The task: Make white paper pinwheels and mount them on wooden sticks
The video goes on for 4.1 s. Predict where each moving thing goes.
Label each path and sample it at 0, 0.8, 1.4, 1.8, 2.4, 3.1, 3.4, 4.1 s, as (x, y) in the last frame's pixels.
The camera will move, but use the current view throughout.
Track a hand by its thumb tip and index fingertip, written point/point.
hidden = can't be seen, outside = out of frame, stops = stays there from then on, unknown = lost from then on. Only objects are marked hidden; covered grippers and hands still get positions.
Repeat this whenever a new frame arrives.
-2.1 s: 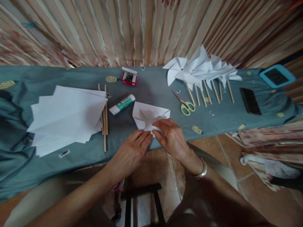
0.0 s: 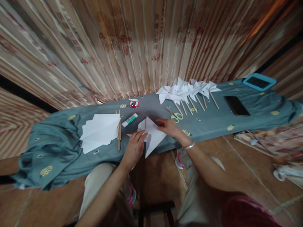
left hand: (142, 141)/(149, 134) (140, 132)/(147, 124) (133, 127)/(135, 121) (137, 128)/(140, 122) (143, 129)/(145, 124) (145, 144)/(148, 144) (142, 145)/(145, 145) (146, 150)/(150, 143)
right hand: (158, 128)/(155, 122) (166, 133)/(164, 126) (159, 147)/(156, 144) (165, 142)/(162, 141) (160, 145)/(158, 139) (158, 145)/(155, 143) (158, 147)/(154, 146) (152, 140)/(149, 134)

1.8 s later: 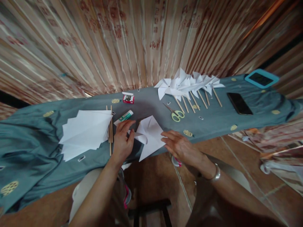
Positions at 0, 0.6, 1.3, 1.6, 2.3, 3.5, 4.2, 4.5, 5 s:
white paper pinwheel: (149, 136) (149, 136) (146, 133) (145, 134) (145, 134) stops
left hand: (132, 129)/(135, 122) (139, 131)/(142, 125) (142, 148)/(146, 148) (138, 150)/(142, 149) (143, 154)/(148, 146) stops
right hand: (165, 145)/(161, 144) (159, 149)/(157, 141) (157, 148)/(153, 146) (157, 151)/(152, 150) (150, 142)/(147, 135) (147, 138)/(144, 131) (146, 138)/(143, 132) (145, 139)/(142, 133) (144, 139)/(140, 134)

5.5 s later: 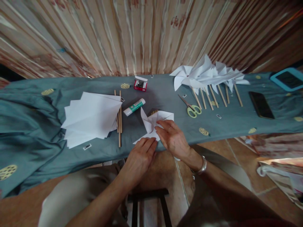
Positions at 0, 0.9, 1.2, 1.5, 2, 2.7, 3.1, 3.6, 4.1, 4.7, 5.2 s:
white paper pinwheel: (155, 125) (155, 126) (155, 124) (155, 124) (155, 123) (154, 124) (154, 125) (157, 127) (158, 128) (162, 128) (162, 126)
left hand: (154, 151)/(159, 143) (154, 148)/(158, 142) (154, 146)/(158, 142) (155, 145)/(159, 141) (155, 145)/(159, 141) (154, 147)/(159, 142) (154, 146)/(158, 141) (153, 143)/(158, 140) (144, 134)/(149, 131) (149, 138)/(154, 134) (159, 146)/(164, 143)
right hand: (158, 131)/(154, 130) (156, 132)/(152, 130) (156, 131)/(151, 130) (159, 133)/(152, 128) (161, 132)/(152, 127) (159, 133)/(152, 129) (159, 131)/(151, 129) (168, 115)/(164, 106) (176, 123)/(174, 111) (181, 135)/(176, 133) (180, 136)/(174, 130)

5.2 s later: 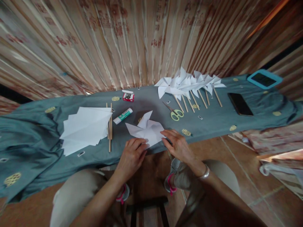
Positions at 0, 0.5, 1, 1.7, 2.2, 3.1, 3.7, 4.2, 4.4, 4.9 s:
white paper pinwheel: (147, 131) (148, 128) (144, 130) (143, 130) (143, 127) stops
left hand: (145, 149)/(149, 146) (136, 141)/(140, 140) (141, 145)/(145, 142) (140, 143)/(143, 141) (139, 141)/(144, 136) stops
right hand: (163, 139)/(159, 134) (166, 134)/(161, 125) (158, 146)/(150, 137) (150, 137)/(147, 138) (149, 133)/(146, 132) (147, 136)/(145, 134) (146, 136)/(144, 134) (146, 136)/(144, 133) (149, 135)/(143, 128) (148, 135)/(143, 128)

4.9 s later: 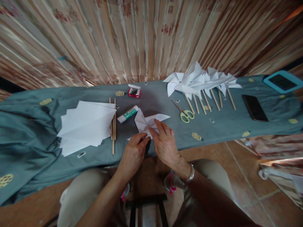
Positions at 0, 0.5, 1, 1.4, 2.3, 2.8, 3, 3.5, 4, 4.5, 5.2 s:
left hand: (146, 142)/(151, 138) (145, 142)/(151, 138) (146, 142)/(151, 139) (146, 142)/(150, 134) (130, 127)/(128, 120) (131, 130)/(129, 122) (132, 130)/(129, 121) (133, 130)/(130, 121) (131, 127)/(127, 118) (131, 124)/(127, 115) (142, 122)/(151, 121)
right hand: (155, 137)/(149, 128) (155, 137)/(148, 128) (154, 136)/(149, 128) (153, 133)/(148, 128) (153, 133)/(147, 129) (154, 133)/(147, 129) (153, 132)/(147, 129) (152, 131)/(146, 129) (155, 134)/(147, 128) (158, 129)/(149, 124) (163, 131)/(154, 124)

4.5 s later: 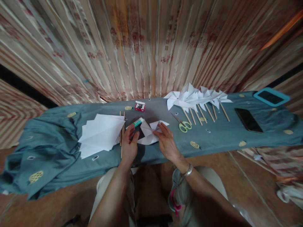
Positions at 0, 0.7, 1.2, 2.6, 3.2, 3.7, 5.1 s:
white paper pinwheel: (151, 132) (156, 132) (156, 132) (155, 135) (152, 137) stops
left hand: (138, 132)/(134, 125) (147, 130)/(154, 129) (140, 128)/(150, 132) (146, 136)/(151, 136) (155, 141)/(153, 136) (156, 141)/(154, 136) (156, 137)/(153, 133)
right hand: (160, 137)/(152, 133) (165, 138)/(156, 133) (165, 140)/(156, 134) (165, 141)/(156, 136) (162, 145)/(152, 139) (162, 144)/(151, 139) (159, 142)/(158, 143)

